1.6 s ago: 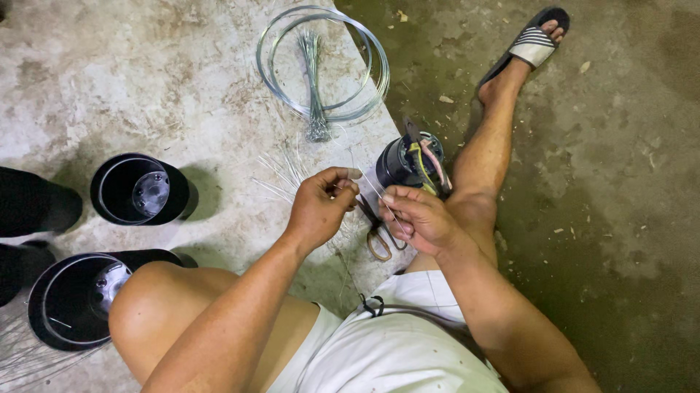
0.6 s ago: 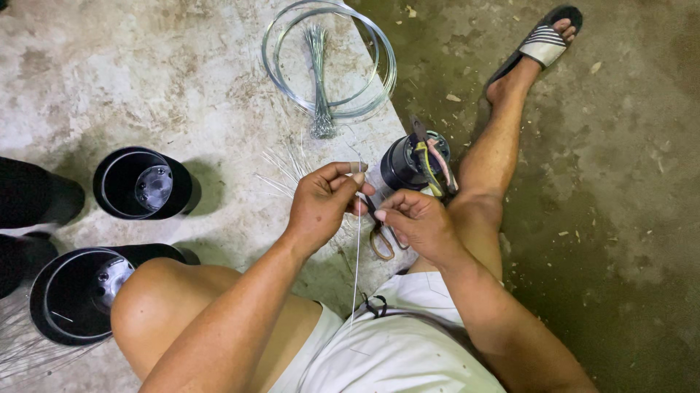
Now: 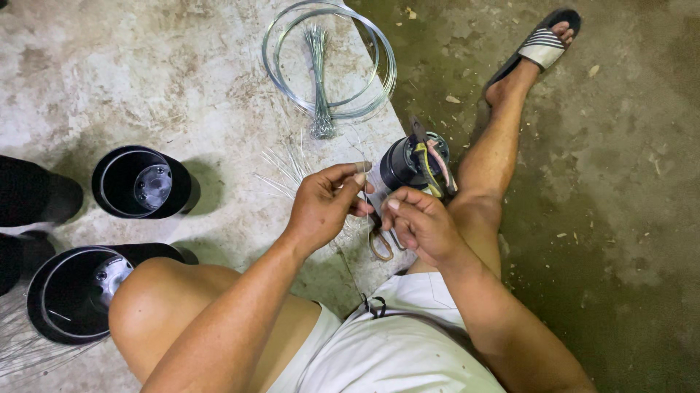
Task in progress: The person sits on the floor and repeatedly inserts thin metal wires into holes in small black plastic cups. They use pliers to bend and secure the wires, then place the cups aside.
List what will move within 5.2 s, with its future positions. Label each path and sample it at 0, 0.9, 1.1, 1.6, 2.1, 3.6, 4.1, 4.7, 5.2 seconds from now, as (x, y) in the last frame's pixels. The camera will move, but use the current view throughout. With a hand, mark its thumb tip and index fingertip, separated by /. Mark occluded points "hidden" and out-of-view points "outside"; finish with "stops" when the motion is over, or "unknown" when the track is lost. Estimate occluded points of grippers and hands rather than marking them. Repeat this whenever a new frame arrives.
thin metal wire hanger: (366, 213) (363, 212) (360, 209) (348, 214) (370, 213) hidden hidden hidden hidden
left hand: (361, 178)/(369, 168) (359, 173)/(368, 164) (362, 176)/(368, 168) (358, 175)/(366, 175) (353, 168)/(358, 165) (545, 87)/(542, 73) (645, 63)/(641, 47) (495, 92)/(495, 76) (297, 195)/(296, 180)
right hand: (394, 202)/(387, 208) (401, 200)/(391, 207) (399, 201)/(391, 209) (401, 196)/(392, 205) (406, 184)/(396, 170) (496, 80)/(520, 44) unknown

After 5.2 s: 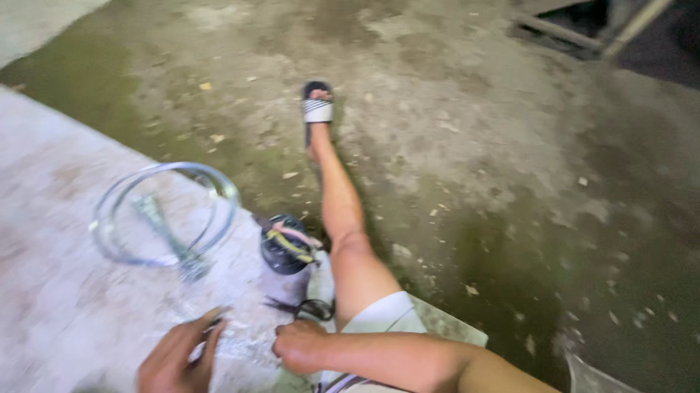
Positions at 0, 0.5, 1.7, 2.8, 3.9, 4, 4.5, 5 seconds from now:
thin metal wire hanger: hidden (284, 251) (283, 240) (297, 256) (285, 205) (288, 213) (279, 202) (275, 206)
small black plastic cup: hidden hidden outside (55, 388) (255, 357) (253, 347) stops
left hand: (219, 329)/(212, 316) outside (91, 379)/(87, 388) (96, 383)/outside (222, 359)/(230, 347) (222, 354)/(229, 344) (226, 350)/(235, 341) (227, 350)/(235, 341)
right hand: (293, 358)/(288, 359) (298, 331)/(293, 327) (289, 343)/(287, 344) (292, 347)/(292, 346) (277, 322)/(272, 320) (279, 320)/(274, 318) (269, 323)/(269, 320) (268, 325)/(268, 321)

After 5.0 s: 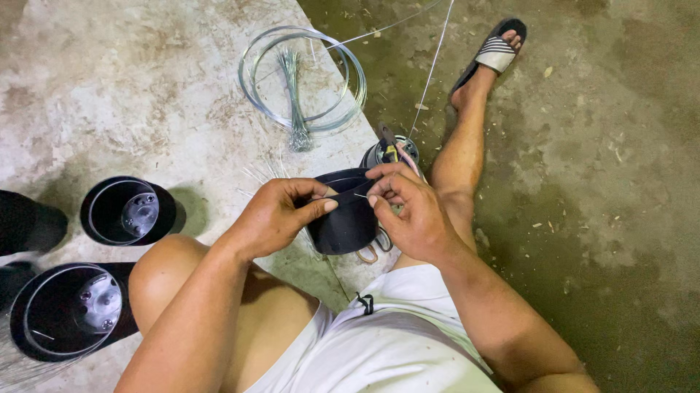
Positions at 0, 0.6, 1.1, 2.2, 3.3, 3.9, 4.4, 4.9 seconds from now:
thin metal wire hanger: (429, 82) (395, 81) (405, 89) (386, 102) (408, 121) (382, 144) (369, 117) (387, 127)
small black plastic cup: (341, 213) (326, 195) (325, 194) (354, 234) (338, 224) (350, 223) (355, 226) (353, 228)
left hand: (333, 207)/(337, 204) (338, 209)/(338, 198) (346, 212)/(349, 200) (355, 205)/(355, 191) (362, 218)/(363, 209) (361, 227)/(356, 224) (363, 218)/(358, 203) (367, 216)/(363, 203)
right hand: (374, 200)/(375, 196) (377, 201)/(378, 196) (377, 200)/(378, 198) (363, 206)/(370, 207) (362, 222)/(370, 221) (369, 224)/(372, 219) (376, 224)/(370, 211) (369, 212)/(366, 210)

